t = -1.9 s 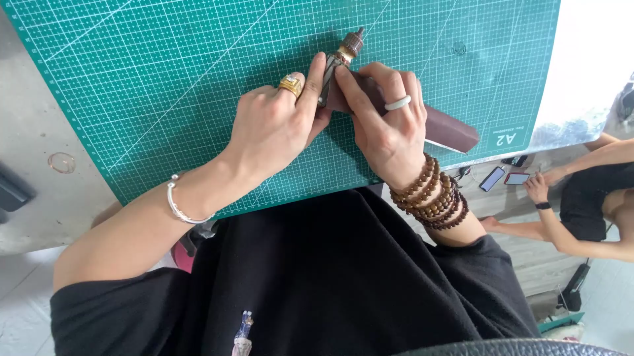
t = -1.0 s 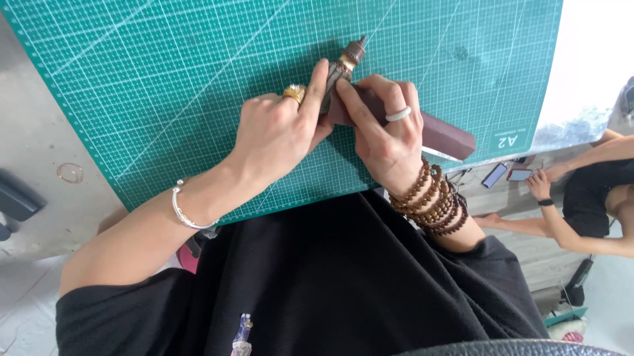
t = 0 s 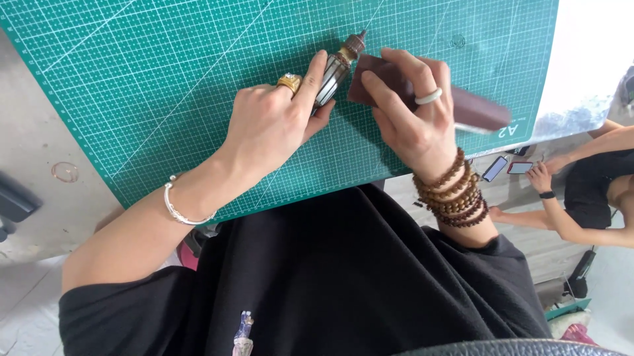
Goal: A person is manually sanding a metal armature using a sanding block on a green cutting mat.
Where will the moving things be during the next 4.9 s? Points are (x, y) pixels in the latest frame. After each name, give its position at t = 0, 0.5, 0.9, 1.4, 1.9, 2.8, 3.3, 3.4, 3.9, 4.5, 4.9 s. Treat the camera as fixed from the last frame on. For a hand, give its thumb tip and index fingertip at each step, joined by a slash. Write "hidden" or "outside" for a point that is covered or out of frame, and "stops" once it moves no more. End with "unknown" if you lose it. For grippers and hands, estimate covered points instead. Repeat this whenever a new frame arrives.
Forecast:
folded maroon sandpaper strip: (430, 99) (450, 71) (453, 67) (453, 65) (447, 67) (444, 61) (445, 59) (441, 59) (452, 60) (474, 107) (467, 126)
right hand: (383, 84)/(368, 75) (357, 80)/(348, 76) (361, 78)/(348, 75) (361, 78)/(347, 74) (356, 87)/(344, 75) (356, 82)/(347, 79) (351, 86)/(346, 79) (348, 87)/(341, 80) (364, 82)/(351, 76) (407, 88)/(406, 73) (396, 115)/(411, 86)

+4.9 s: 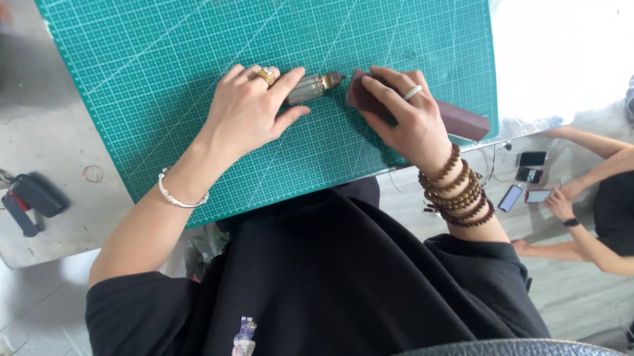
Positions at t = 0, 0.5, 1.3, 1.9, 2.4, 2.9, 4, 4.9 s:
folded maroon sandpaper strip: (419, 109) (429, 111) (373, 70) (371, 65) (370, 64) (371, 63) (373, 69) (376, 70)
right hand: (362, 108)/(365, 79) (396, 86)/(367, 82) (321, 94)/(308, 82) (321, 94)/(310, 81) (319, 94)/(307, 81) (322, 95)/(312, 78) (321, 96)/(310, 83) (326, 98)/(314, 82)

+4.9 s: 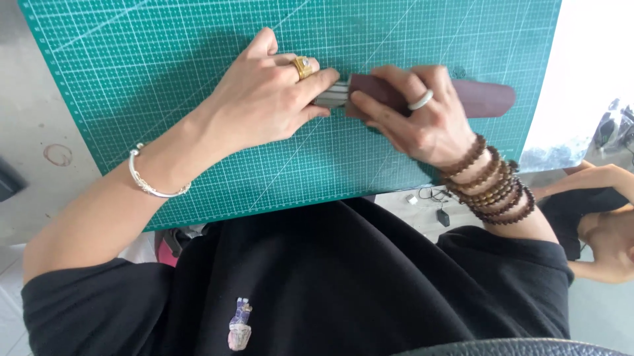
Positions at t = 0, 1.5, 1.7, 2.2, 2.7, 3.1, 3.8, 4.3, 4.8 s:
right hand: (362, 111)/(356, 93) (368, 109)/(352, 96) (364, 109)/(355, 97) (367, 95)/(355, 94) (361, 96)/(355, 90) (365, 96)/(358, 92) (352, 100)/(350, 90) (353, 100)/(351, 88) (362, 97)/(356, 89)

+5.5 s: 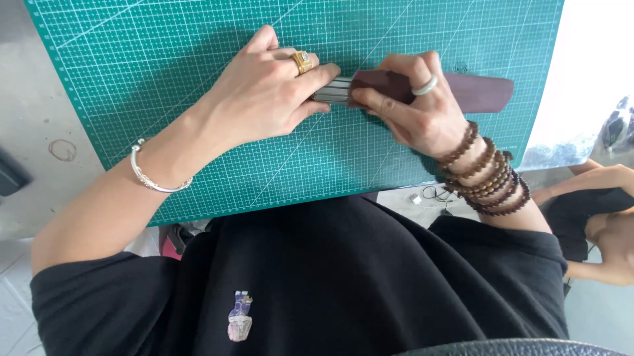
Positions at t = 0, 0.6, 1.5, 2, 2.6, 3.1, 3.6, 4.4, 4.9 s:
folded maroon sandpaper strip: (432, 91) (432, 93) (428, 96) (423, 96) (423, 97) (426, 100) (427, 98) (433, 96) (421, 111)
left hand: (327, 109)/(332, 66) (328, 110)/(332, 64) (327, 108)/(341, 70) (324, 105)/(339, 68) (326, 106)/(337, 69) (323, 108)/(336, 69) (320, 109)/(337, 69) (329, 108)/(334, 59) (335, 102)/(332, 51)
right hand: (364, 97)/(356, 87) (364, 98)/(357, 87) (367, 102)/(355, 88) (361, 103)/(353, 89) (362, 106)/(353, 90) (367, 105)/(356, 91) (363, 104)/(354, 89) (366, 98)/(356, 79) (354, 109)/(346, 90)

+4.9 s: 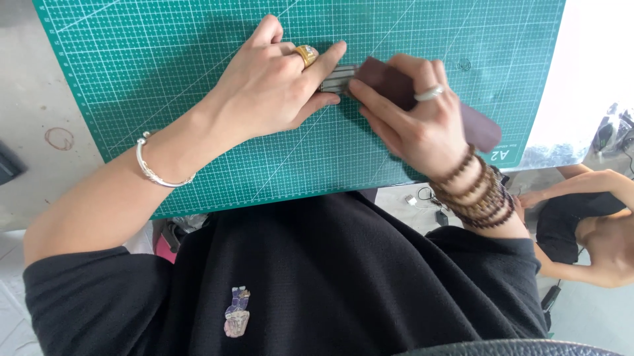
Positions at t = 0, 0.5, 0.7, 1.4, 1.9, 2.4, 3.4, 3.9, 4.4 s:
metal motor armature: (340, 79) (343, 79) (343, 80) (340, 59) (323, 59) (336, 59) hidden hidden (329, 37)
folded maroon sandpaper strip: (429, 104) (511, 293) (500, 306) (439, 71) (416, 61) (434, 62) (412, 54) (412, 50) (425, 47)
left hand: (340, 95)/(339, 43) (332, 106)/(335, 51) (328, 100)/(326, 61) (317, 73)/(322, 38) (320, 76)/(318, 36) (319, 77)/(322, 35) (315, 56)/(314, 24) (315, 52)/(304, 29) (307, 43)/(320, 8)
right hand: (361, 102)/(353, 81) (398, 340)/(380, 274) (397, 353)/(391, 277) (363, 77)/(358, 54) (344, 65)/(330, 49) (362, 70)/(352, 50) (335, 59)/(323, 43) (338, 68)/(323, 37) (348, 47)/(331, 35)

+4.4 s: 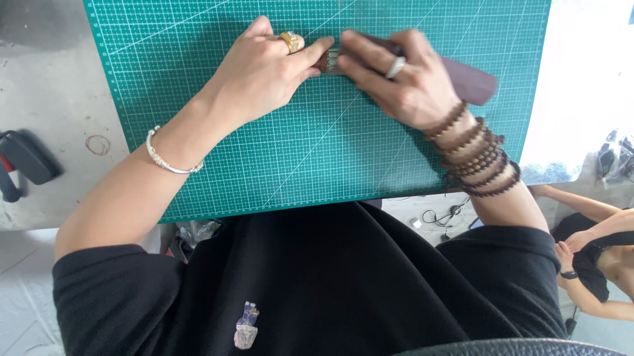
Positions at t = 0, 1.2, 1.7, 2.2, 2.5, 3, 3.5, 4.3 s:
folded maroon sandpaper strip: (418, 69) (421, 73) (444, 70) (440, 71) (453, 72) (442, 65) (440, 57) (419, 58)
left hand: (317, 67)/(329, 38) (315, 64)/(323, 38) (315, 58)/(323, 36) (314, 55)/(318, 37) (310, 55)/(327, 29) (309, 56)/(329, 35) (310, 57)/(329, 33) (316, 61)/(332, 33)
right hand: (352, 70)/(338, 59) (358, 84)/(343, 62) (383, 73)/(379, 51) (376, 69)/(388, 28) (392, 56)/(411, 37) (360, 57)/(370, 57) (346, 46)/(363, 61) (321, 51)/(340, 64)

